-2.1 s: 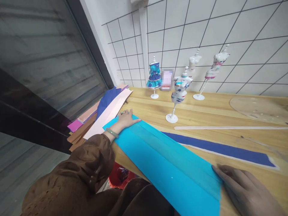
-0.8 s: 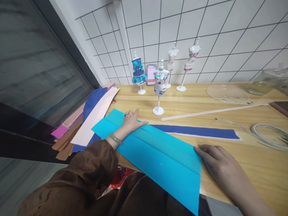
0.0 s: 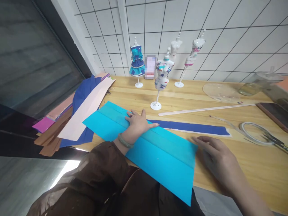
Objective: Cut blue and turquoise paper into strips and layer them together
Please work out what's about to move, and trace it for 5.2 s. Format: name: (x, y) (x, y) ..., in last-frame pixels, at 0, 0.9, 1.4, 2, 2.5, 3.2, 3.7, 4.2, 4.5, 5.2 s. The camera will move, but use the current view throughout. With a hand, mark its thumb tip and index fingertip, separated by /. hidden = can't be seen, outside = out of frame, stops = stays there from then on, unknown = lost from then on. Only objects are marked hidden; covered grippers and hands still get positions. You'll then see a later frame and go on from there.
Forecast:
turquoise paper sheet: (148, 147) (144, 145) (144, 146) (145, 147) (144, 147) (144, 147) (145, 145) (146, 144) (146, 144) (148, 135)
left hand: (159, 124)/(142, 109) (158, 123)/(141, 110) (157, 122)/(141, 110) (130, 108)/(118, 104) (121, 104)/(109, 101) (120, 102)/(107, 101) (104, 108)/(101, 106) (103, 113)/(99, 111) (104, 112)/(99, 111) (115, 91)/(113, 89)
right hand: (201, 147)/(191, 139) (158, 151)/(169, 133) (173, 159)/(183, 139) (176, 164)/(180, 143) (175, 164)/(181, 143) (180, 164)/(187, 143) (183, 165)/(183, 147) (183, 158)/(189, 143) (187, 146)/(185, 141) (188, 149)/(187, 143)

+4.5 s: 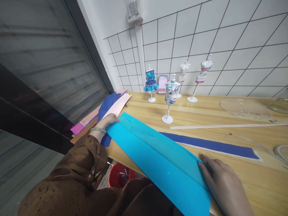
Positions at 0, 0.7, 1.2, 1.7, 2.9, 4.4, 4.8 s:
turquoise paper sheet: (157, 156) (159, 147) (160, 148) (158, 143) (157, 144) (159, 147) (159, 147)
left hand: (121, 122)/(117, 120) (131, 105)/(130, 103) (154, 125)/(153, 124) (174, 151)/(172, 148) (173, 145)/(172, 147) (158, 149)/(162, 151) (158, 150)/(161, 152)
right hand: (201, 164)/(199, 158) (202, 167)/(201, 161) (203, 169)/(200, 156) (200, 164)/(197, 160) (199, 168)/(197, 165) unknown

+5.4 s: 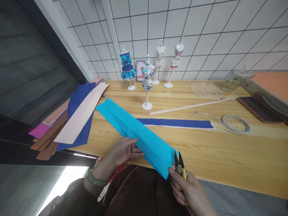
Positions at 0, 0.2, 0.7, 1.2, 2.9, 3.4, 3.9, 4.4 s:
turquoise paper sheet: (140, 134) (139, 134) (138, 140) (135, 138) (142, 132) stops
black and yellow snip scissors: (181, 170) (175, 169) (158, 134) (132, 126) (167, 192) (159, 193) (152, 184) (151, 180)
left hand: (139, 138)/(141, 139) (141, 141)/(143, 140) (140, 144)/(143, 143) (138, 146)/(143, 145) (143, 137)/(145, 136) (143, 142)/(146, 137) stops
right hand: (169, 166)/(177, 180) (165, 168)/(173, 181) (157, 135)/(157, 138) (135, 127)/(140, 131) (172, 179)/(166, 196) (163, 177)/(156, 189) (160, 170)/(154, 183) (160, 170)/(154, 182)

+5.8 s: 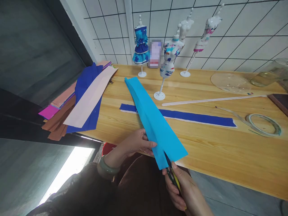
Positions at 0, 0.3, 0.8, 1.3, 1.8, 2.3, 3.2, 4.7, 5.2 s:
turquoise paper sheet: (154, 123) (154, 123) (153, 123) (153, 122) (153, 123) (152, 123) (150, 122) stops
black and yellow snip scissors: (173, 175) (173, 172) (170, 168) (169, 166) (169, 165) (166, 158) (163, 154) hidden (176, 159)
left hand: (160, 146)/(159, 138) (159, 145)/(158, 137) (157, 145)/(156, 138) (157, 145)/(156, 138) (157, 146)/(156, 139) (157, 146)/(157, 139) (155, 146)/(157, 139) (155, 138)/(154, 138) (151, 138)/(151, 142)
right hand: (172, 161)/(163, 174) (172, 158)/(162, 173) (167, 155)/(170, 182) (165, 155)/(170, 181) (165, 153)/(170, 182) (163, 147)/(167, 172) (160, 146)/(168, 171) unknown

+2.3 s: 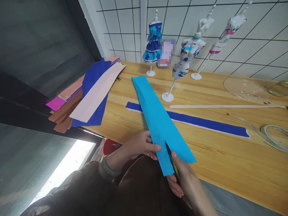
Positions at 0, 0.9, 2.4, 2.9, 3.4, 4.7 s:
turquoise paper sheet: (160, 125) (158, 123) (158, 122) (157, 121) (156, 120) (155, 118)
black and yellow snip scissors: (173, 163) (170, 158) hidden (185, 165) (179, 157) (170, 156)
left hand: (165, 149)/(164, 142) (163, 149)/(164, 141) (162, 141)/(160, 140) (158, 140)/(158, 144) (147, 138)/(154, 131) (148, 141)/(152, 139)

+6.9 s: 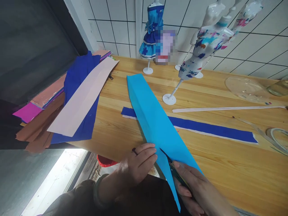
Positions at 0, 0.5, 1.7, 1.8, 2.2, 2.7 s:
black and yellow snip scissors: (176, 172) (177, 172) (172, 165) (172, 164) (170, 162) (169, 163)
right hand: (172, 160)/(182, 188) (172, 160)/(181, 187) (166, 152)/(173, 178) (166, 151)/(173, 178) (165, 150)/(172, 175) (165, 150)/(171, 174)

